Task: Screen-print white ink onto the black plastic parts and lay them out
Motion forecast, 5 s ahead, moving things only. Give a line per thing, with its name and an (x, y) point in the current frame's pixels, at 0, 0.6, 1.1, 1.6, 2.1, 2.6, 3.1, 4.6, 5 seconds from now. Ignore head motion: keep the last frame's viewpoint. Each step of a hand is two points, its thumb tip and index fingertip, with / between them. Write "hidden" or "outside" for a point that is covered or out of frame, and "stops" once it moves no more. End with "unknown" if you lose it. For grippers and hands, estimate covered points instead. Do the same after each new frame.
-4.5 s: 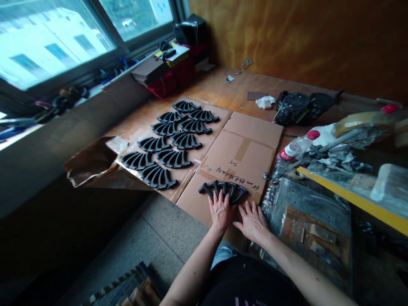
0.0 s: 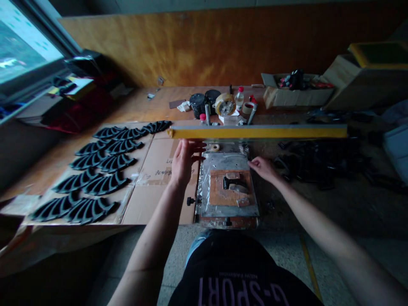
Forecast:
hinged screen-printing frame: (252, 133) (245, 139) (245, 139) (236, 183) (230, 182) (231, 183) (251, 132) (235, 185) (231, 183)
ink-covered squeegee: (231, 122) (231, 122) (231, 122) (231, 122) (234, 183) (229, 169) (232, 121) (232, 121) (231, 178)
black plastic handle: (233, 182) (211, 185) (187, 188) (184, 189) (177, 190) stops
black plastic handle: hidden hidden (250, 165) hidden hidden hidden (232, 182) (180, 190) (180, 190)
right hand: (249, 162)/(253, 164) (252, 170)/(252, 169) (257, 175)/(249, 168) (260, 164)/(256, 159) (238, 185)/(233, 188) (230, 176)/(225, 170) (242, 172)/(247, 173) unknown

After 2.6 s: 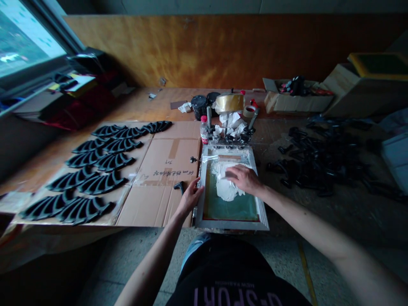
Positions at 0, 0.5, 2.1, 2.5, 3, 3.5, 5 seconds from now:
hinged screen-printing frame: (231, 187) (254, 136) (235, 188) (230, 186) (231, 187) (252, 143) (239, 178)
ink-covered squeegee: (229, 173) (234, 124) (234, 124) (231, 182) (236, 189) (234, 129) (234, 129)
black plastic handle: hidden (233, 186) (180, 193) stops
left hand: (204, 187)/(201, 179) (184, 142)/(197, 144) (197, 179)/(201, 176) (204, 189)/(201, 182) (204, 189)/(201, 182) (183, 144)/(197, 145) (189, 163)/(201, 166)
right hand: (230, 179)/(225, 173) (242, 176)/(246, 177) unknown

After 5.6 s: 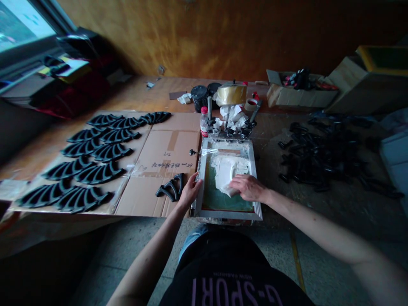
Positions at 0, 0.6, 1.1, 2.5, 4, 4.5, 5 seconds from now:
hinged screen-printing frame: (228, 178) (234, 181) (251, 126) (234, 177) (253, 134) (252, 129) (252, 129)
ink-covered squeegee: (236, 184) (235, 144) (232, 120) stops
black plastic handle: hidden hidden (228, 178) hidden hidden (179, 183) (179, 183)
black plastic handle: hidden hidden hidden hidden (233, 180) (201, 192) (184, 181)
left hand: (202, 181)/(198, 174) (194, 169)/(198, 166) (211, 163)/(217, 167) (191, 168)/(199, 169) (182, 131)/(197, 135) (203, 188)/(209, 192) unknown
right hand: (235, 184)/(232, 187) (239, 145)/(238, 132) (232, 180)/(234, 180) (258, 163)/(253, 158) unknown

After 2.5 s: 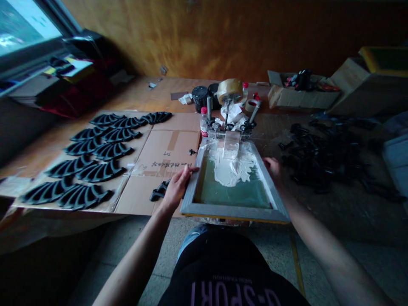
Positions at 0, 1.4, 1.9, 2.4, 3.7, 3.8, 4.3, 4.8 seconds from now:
hinged screen-printing frame: (233, 178) (252, 134) (252, 130) stops
black plastic handle: (157, 196) (157, 196) (157, 196) (157, 196) (119, 182) (120, 181) (122, 173) (124, 122)
black plastic handle: (163, 188) (163, 188) (163, 188) (163, 188) (131, 178) (131, 177) (132, 170) (133, 122)
black plastic handle: (178, 183) (178, 183) (178, 183) (178, 183) (145, 176) (145, 176) (145, 170) (143, 123)
black plastic handle: hidden hidden (178, 182) (178, 182) (178, 179) (178, 180) (175, 177) (165, 131)
black plastic handle: hidden (230, 180) (199, 192) (183, 181) (190, 177) (190, 177) (187, 178) (174, 134)
black plastic handle: hidden hidden hidden (286, 158) (231, 179) stops
left hand: (188, 168)/(197, 169) (180, 130)/(196, 135) (201, 188)/(207, 192) unknown

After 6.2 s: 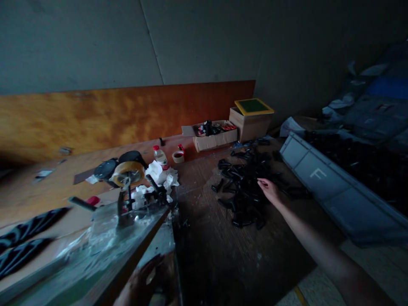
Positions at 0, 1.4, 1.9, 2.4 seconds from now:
hinged screen-printing frame: (89, 259) (89, 259) (89, 259) outside
heap of black plastic parts: (245, 189) (231, 216) (222, 210) (222, 210)
left hand: (160, 266)/(164, 255) (230, 258)/(227, 236) outside outside
right hand: (258, 182)/(256, 180) (236, 198)/(236, 189) (172, 264)/(170, 242) unknown

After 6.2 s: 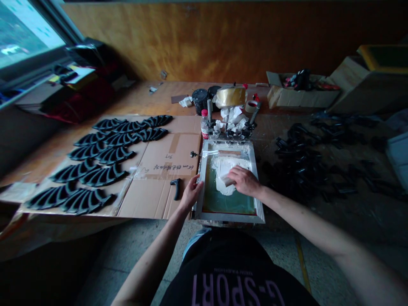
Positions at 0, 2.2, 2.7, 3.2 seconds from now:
ink-covered squeegee: (230, 178) (231, 146) (236, 184) (230, 159)
left hand: (203, 183)/(201, 177) (195, 169)/(201, 168) (202, 183)/(199, 177) (202, 181)/(198, 173)
right hand: (237, 184)/(231, 186) (257, 163)/(251, 163) (236, 184)/(232, 189) (228, 165)/(224, 154)

